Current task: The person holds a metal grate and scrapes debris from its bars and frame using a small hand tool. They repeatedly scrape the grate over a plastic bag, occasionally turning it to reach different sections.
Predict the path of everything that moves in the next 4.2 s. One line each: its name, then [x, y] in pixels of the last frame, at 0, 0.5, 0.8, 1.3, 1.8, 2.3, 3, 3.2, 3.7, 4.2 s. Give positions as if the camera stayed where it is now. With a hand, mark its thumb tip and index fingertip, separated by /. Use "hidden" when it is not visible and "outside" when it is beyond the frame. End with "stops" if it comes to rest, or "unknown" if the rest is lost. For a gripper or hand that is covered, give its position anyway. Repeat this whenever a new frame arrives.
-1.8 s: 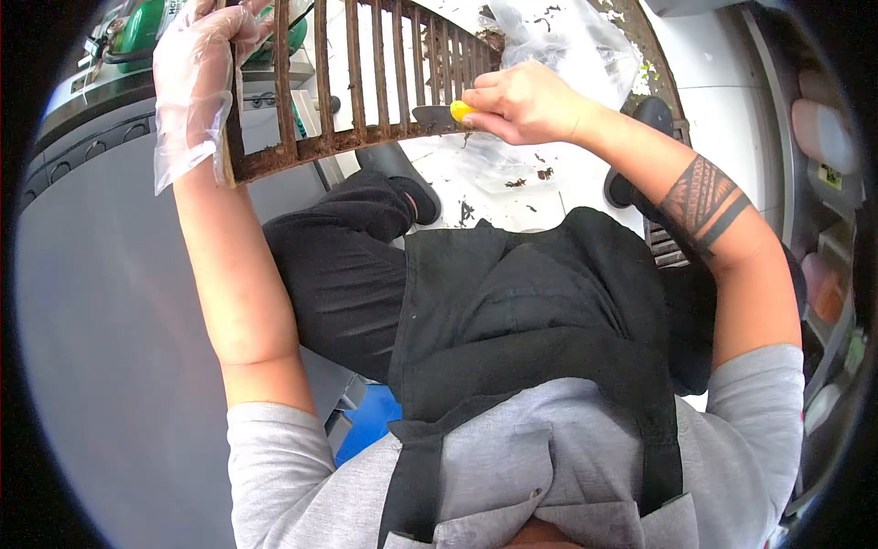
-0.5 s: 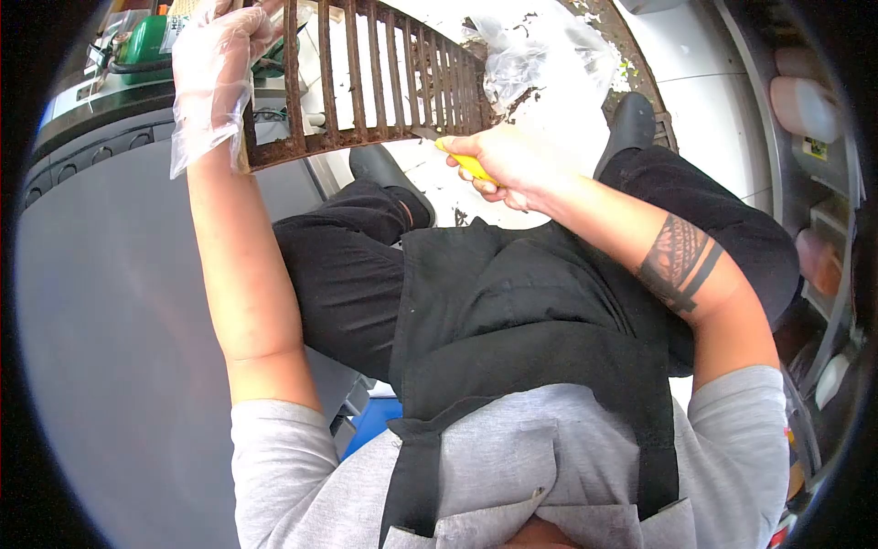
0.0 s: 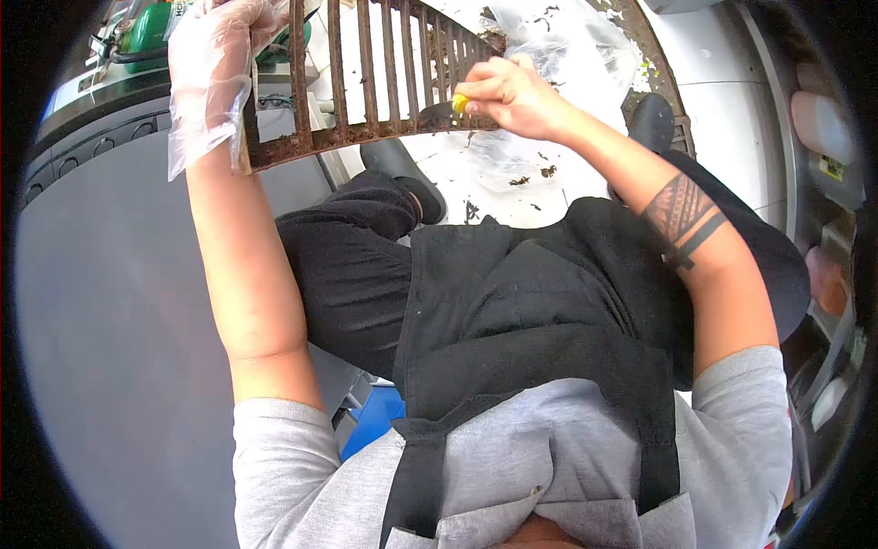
rusty metal grate: [401, 66] [402, 50] [398, 56] [403, 73] [395, 73] [389, 79] [397, 78] [394, 74] [390, 69] [369, 69]
yellow-handled scraper: [460, 106] [435, 91] [441, 92] [542, 81] [460, 87] [469, 119] [451, 141] [449, 98] [440, 122] [429, 29]
left hand: [273, 9]/outside [279, 7]/outside [280, 5]/outside [257, 19]/outside [244, 53]/[253, 18] [260, 13]/outside [264, 19]/outside [265, 13]/outside [252, 17]/outside [262, 7]/outside
right hand: [474, 103]/[461, 92] [458, 81]/[455, 79] [448, 94]/[451, 85] [557, 89]/[562, 87] [466, 95]/[476, 84] [476, 118]/[492, 127] [456, 136]/[446, 162] [455, 90]/[454, 120] [445, 126]/[462, 157] [427, 28]/[447, 58]

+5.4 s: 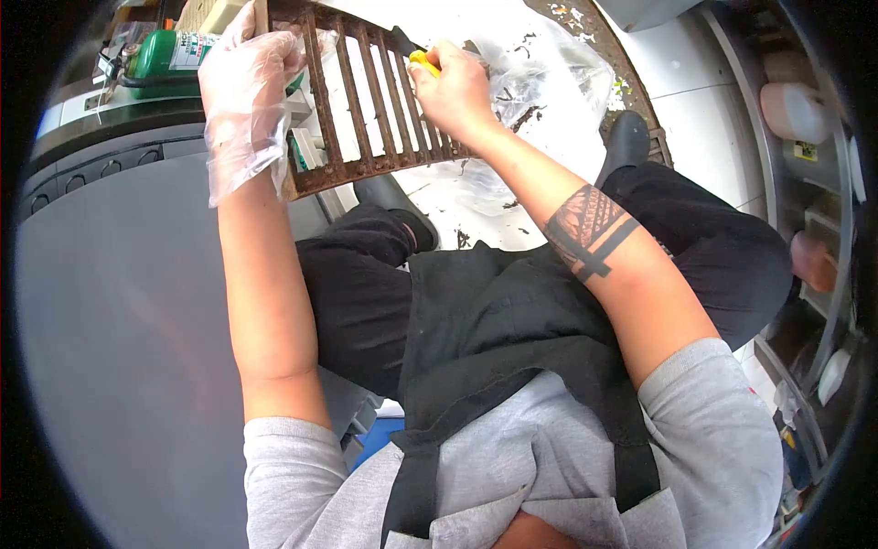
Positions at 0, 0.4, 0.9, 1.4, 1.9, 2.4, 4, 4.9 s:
rusty metal grate: [395, 99] [400, 100] [386, 96] [400, 91] [406, 99] [391, 98] [402, 97] [375, 124]
yellow-handled scraper: [418, 58] [458, 53] [424, 49] [424, 49] [494, 70] [503, 141] [574, 145] [494, 146]
left hand: [282, 52]/[265, 4] [285, 48]/[272, 2] [276, 54]/[268, 6] [286, 50]/[276, 3] [288, 38]/[269, 8] [297, 49]/[270, 6] [292, 24]/[299, 7] [258, 35]/[252, 34]
right hand: [411, 67]/[428, 65] [457, 61]/[457, 54] [429, 59]/[429, 49] [422, 60]/[418, 57] [494, 74]/[488, 76] [506, 150]/[509, 156] [598, 169]/[580, 143] [513, 156]/[501, 135]

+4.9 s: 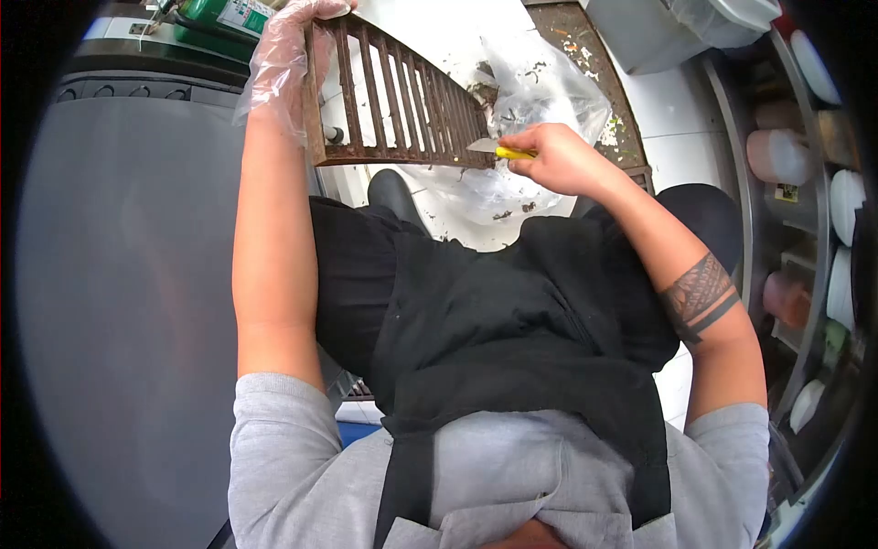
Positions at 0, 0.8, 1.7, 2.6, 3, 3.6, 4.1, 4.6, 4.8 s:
rusty metal grate: [414, 107] [410, 96] [420, 112] [442, 103] [461, 102] [438, 94] [449, 105] [456, 107] [441, 105]
yellow-handled scraper: [503, 151] [460, 113] [482, 79] [588, 109] [566, 148] [581, 133] [588, 146] [524, 151] [494, 172]
left hand: [335, 6]/[331, 3] [324, 15]/[334, 1] [315, 26]/[331, 31] outside outside outside/[380, 10] outside/[356, 23] outside [389, 21]/outside
right hand: [519, 161]/[510, 143] [465, 130]/[463, 119] [486, 76]/[478, 80] [593, 117]/[588, 109] [584, 160]/[576, 144] [595, 143]/[595, 138] [604, 157]/[598, 146] [532, 160]/[528, 150] [503, 176]/[497, 170]

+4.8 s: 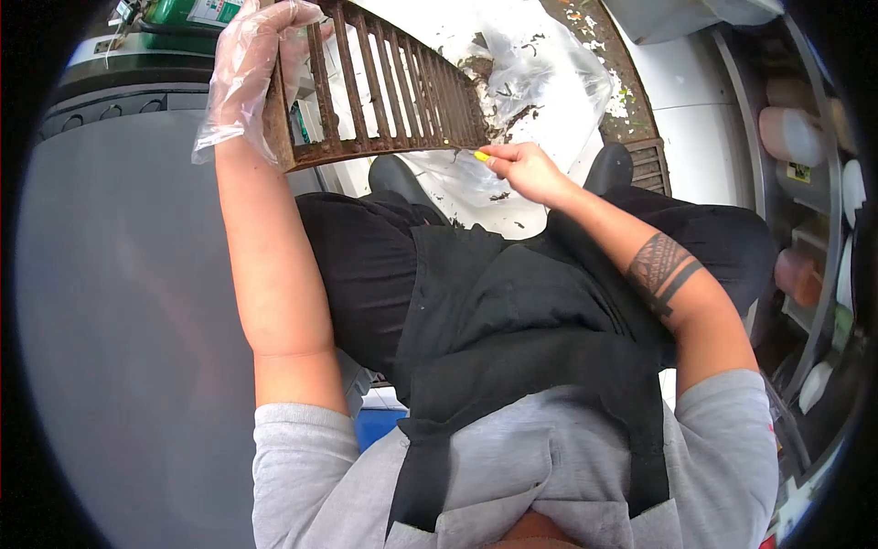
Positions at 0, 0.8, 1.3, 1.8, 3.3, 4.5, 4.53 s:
yellow-handled scraper: [481, 156] [463, 80] [469, 114] [463, 102] [459, 91] [460, 123] [459, 124]
left hand: [316, 1]/outside [312, 9]/outside [306, 9]/[307, 19] [305, 7]/[296, 36] [287, 29]/outside stops
right hand: [491, 161]/[485, 153] [463, 82]/[466, 78] [470, 125]/[472, 115] [463, 101]/[463, 94] [463, 99]/[464, 92] [477, 127]/[480, 124] [475, 127]/[479, 125]

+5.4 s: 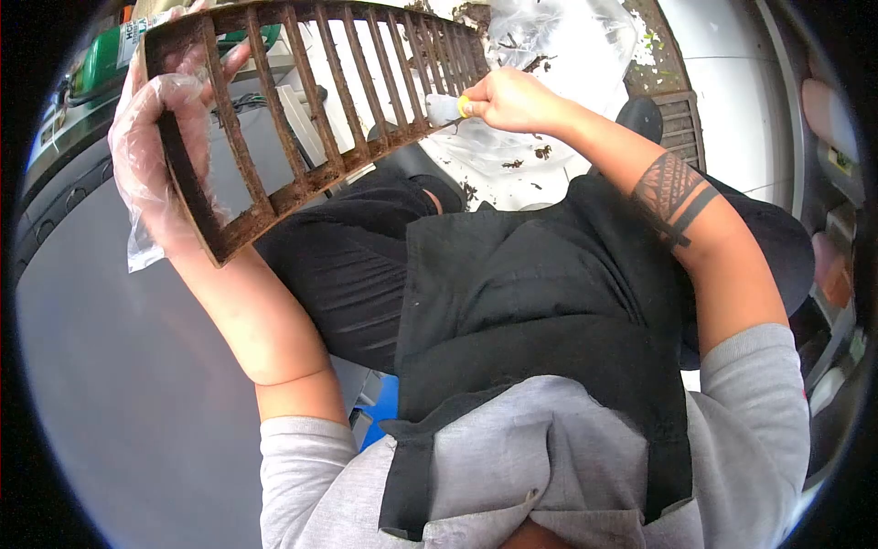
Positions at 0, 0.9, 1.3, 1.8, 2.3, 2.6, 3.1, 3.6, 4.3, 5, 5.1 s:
rusty metal grate: [364, 80] [365, 98] [350, 120] [355, 102] [357, 132] [356, 118] [360, 84] [321, 101] [333, 103] [368, 86] [371, 86]
yellow-handled scraper: [464, 106] [465, 120] [459, 110] [462, 120] [463, 148] [468, 116] [439, 98] [426, 105] [427, 98] [451, 122] [452, 124]
left hand: [175, 77]/[184, 16] [171, 79]/[188, 54] [178, 72]/[186, 65] [190, 70]/[195, 20] [165, 84]/[186, 101] [172, 90]/[181, 48] [196, 52]/outside [143, 99]/[172, 91] [174, 87]/[174, 43] [181, 82]/[177, 35] [180, 80]/[178, 30]
right hand: [469, 107]/[465, 100] [464, 119]/[482, 136] [460, 112]/[482, 113] [463, 120]/[491, 136] [466, 141]/[462, 161] [472, 122]/[471, 114] [468, 97]/[465, 91] [446, 102]/[443, 96] [425, 108]/[451, 103] [450, 123]/[461, 122] [448, 117]/[458, 120]

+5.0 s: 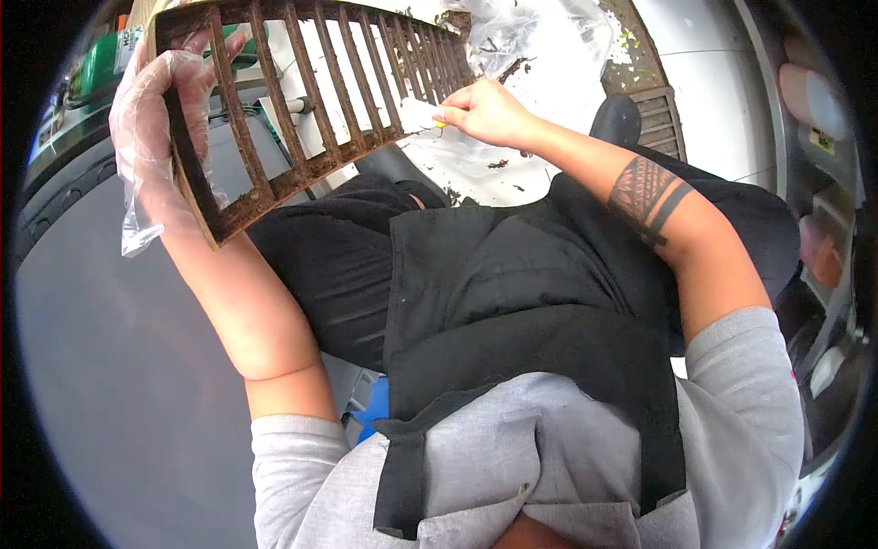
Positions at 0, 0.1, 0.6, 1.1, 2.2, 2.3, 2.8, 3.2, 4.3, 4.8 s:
rusty metal grate: [364, 75] [367, 75] [351, 81] [320, 109] [362, 143] [365, 78] [333, 133] [347, 110] [367, 65] [374, 49]
yellow-handled scraper: [439, 119] [439, 120] [450, 98] [441, 122] [429, 139] [425, 135] [430, 154] [477, 152] [456, 89] [476, 103]
left hand: [186, 61]/[185, 18] [186, 58]/[187, 11] [171, 57]/[189, 22] [186, 58]/[184, 45] [184, 77]/[185, 98] [183, 52]/[177, 65] [163, 74]/[163, 100] [175, 69]/[189, 83] [187, 44]/[190, 1] [183, 49]/[186, 2]
right hand: [438, 119]/[447, 119] [436, 113]/[445, 118] [450, 104]/[453, 116] [459, 118]/[447, 110] [431, 165]/[432, 147] [428, 145]/[429, 138] [437, 168]/[431, 141] [484, 168]/[477, 147] [459, 98]/[459, 83] [479, 108]/[477, 98]

